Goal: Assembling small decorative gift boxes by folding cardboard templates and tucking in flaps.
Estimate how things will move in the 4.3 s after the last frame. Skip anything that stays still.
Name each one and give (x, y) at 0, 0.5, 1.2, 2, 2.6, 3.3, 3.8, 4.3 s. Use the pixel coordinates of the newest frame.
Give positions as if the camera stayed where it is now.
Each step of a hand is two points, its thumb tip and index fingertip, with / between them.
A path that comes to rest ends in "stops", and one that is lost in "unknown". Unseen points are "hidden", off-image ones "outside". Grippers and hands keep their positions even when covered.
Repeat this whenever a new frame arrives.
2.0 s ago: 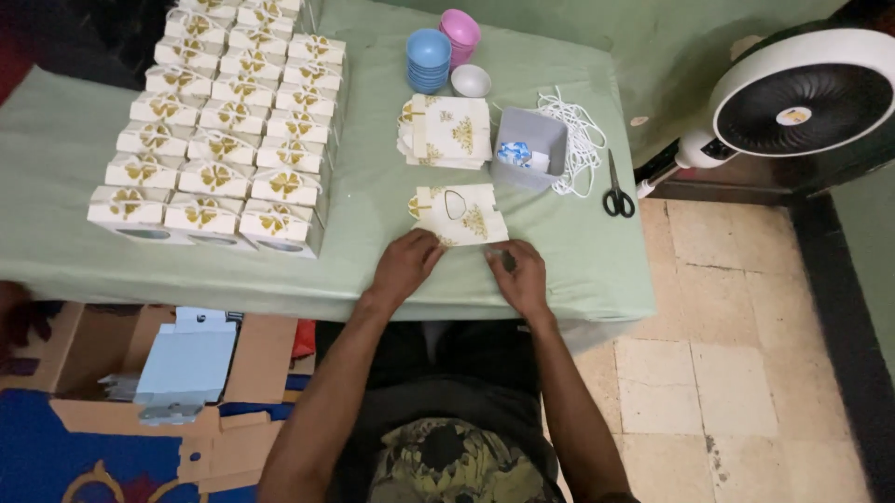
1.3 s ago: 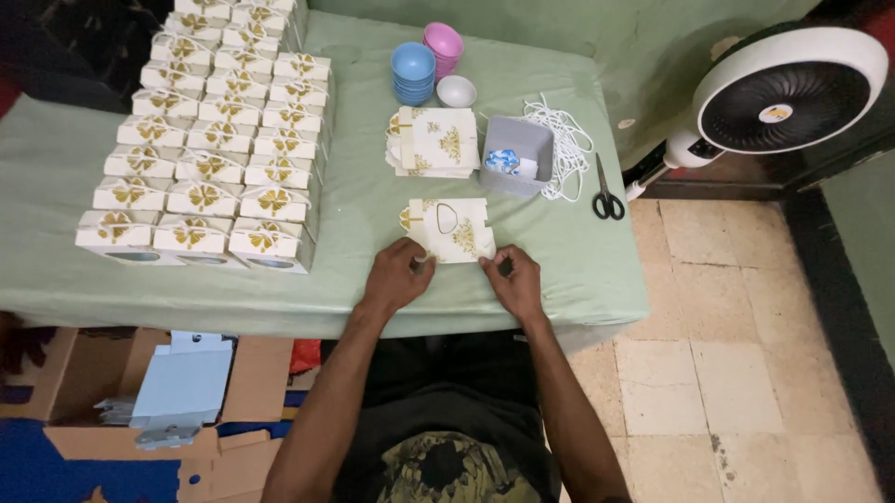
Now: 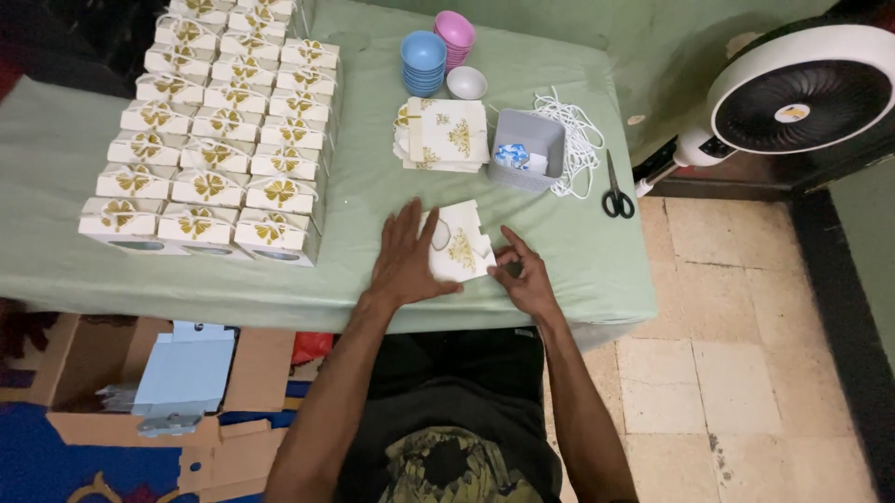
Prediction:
white and gold cardboard gift box: (454, 242) (455, 247) (480, 229) (479, 233) (484, 241) (473, 250) (464, 252) (464, 254)
left hand: (460, 288)/(436, 208) (462, 293)/(438, 216) (489, 271)/(447, 206) (480, 271)/(447, 206) (477, 259)/(451, 209) (444, 245)/(449, 219) (444, 244)/(452, 219) (448, 265)/(449, 224)
right hand: (490, 269)/(503, 229) (491, 265)/(498, 237) (508, 259)/(510, 235) (464, 268)/(480, 242) (458, 268)/(466, 260) (441, 288)/(471, 239) (431, 289)/(479, 224) (437, 291)/(492, 219)

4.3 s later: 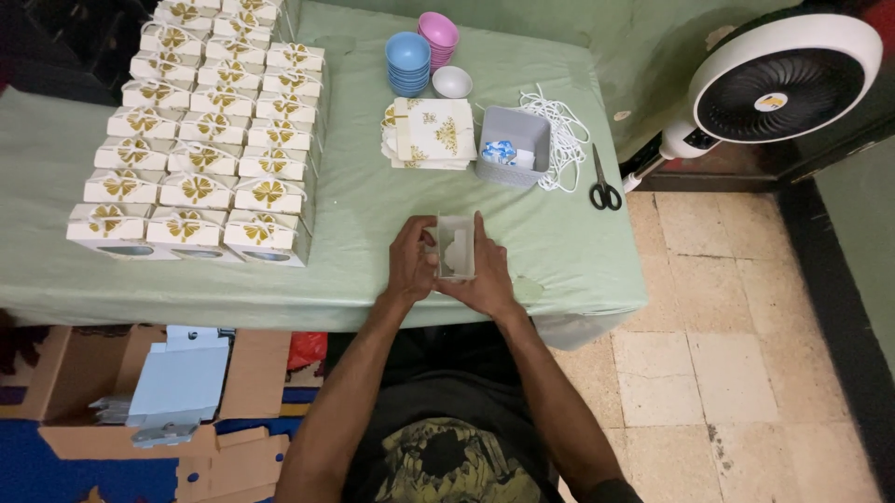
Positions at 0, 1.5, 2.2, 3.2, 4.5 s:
left hand: (437, 259)/(438, 219) (443, 255)/(437, 210) (434, 223)/(440, 221) (440, 210)/(439, 213) (458, 217)/(438, 196)
right hand: (429, 287)/(481, 213) (429, 275)/(468, 221) stops

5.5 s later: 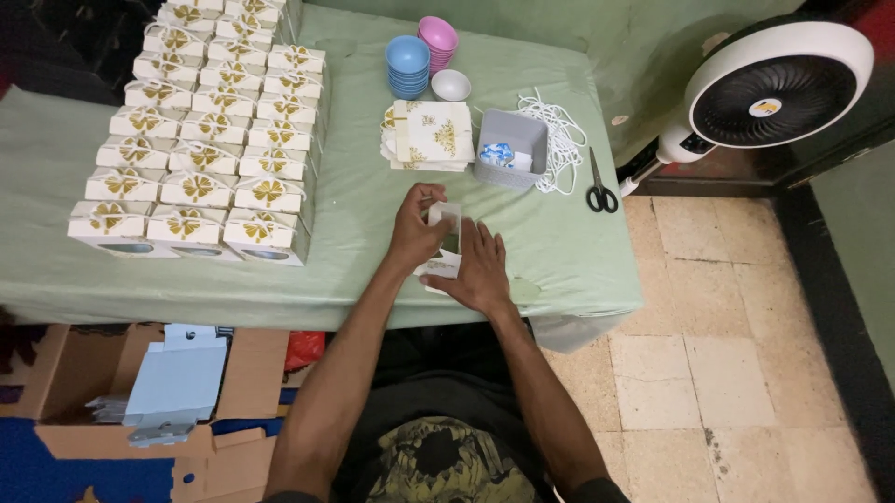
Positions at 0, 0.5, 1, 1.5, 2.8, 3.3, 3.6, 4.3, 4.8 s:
white and gold cardboard gift box: (443, 243) (445, 241) (445, 243) (445, 241) (453, 246) (463, 243) stops
left hand: (452, 222)/(443, 200) (448, 219)/(451, 192) (455, 236)/(439, 184) (463, 228)/(445, 194) (437, 222)/(436, 211) (450, 222)/(450, 211) (450, 225)/(448, 213) (449, 224)/(451, 214) (479, 270)/(471, 221)
right hand: (420, 280)/(462, 222) (420, 280)/(463, 225) (420, 279)/(462, 226) (421, 278)/(461, 223) (467, 240)/(473, 212) (489, 230)/(493, 203) (503, 234)/(489, 216) (482, 245)/(481, 249) (478, 242)/(479, 246)

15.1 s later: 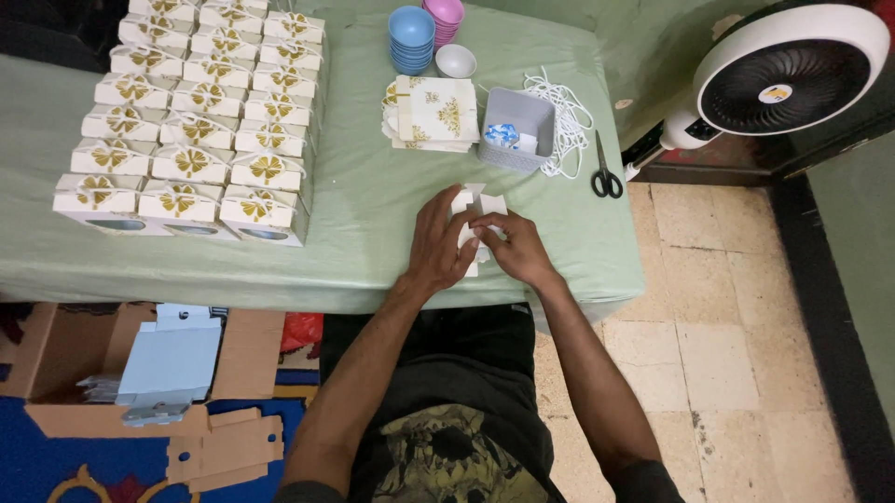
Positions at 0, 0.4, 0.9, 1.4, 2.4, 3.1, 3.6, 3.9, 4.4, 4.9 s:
right hand: (480, 227)/(467, 225) (479, 227)/(467, 224) (479, 229)/(466, 224) (478, 233)/(465, 230) (485, 204)/(479, 193) (477, 201)/(473, 180) (468, 200)/(465, 197) stops

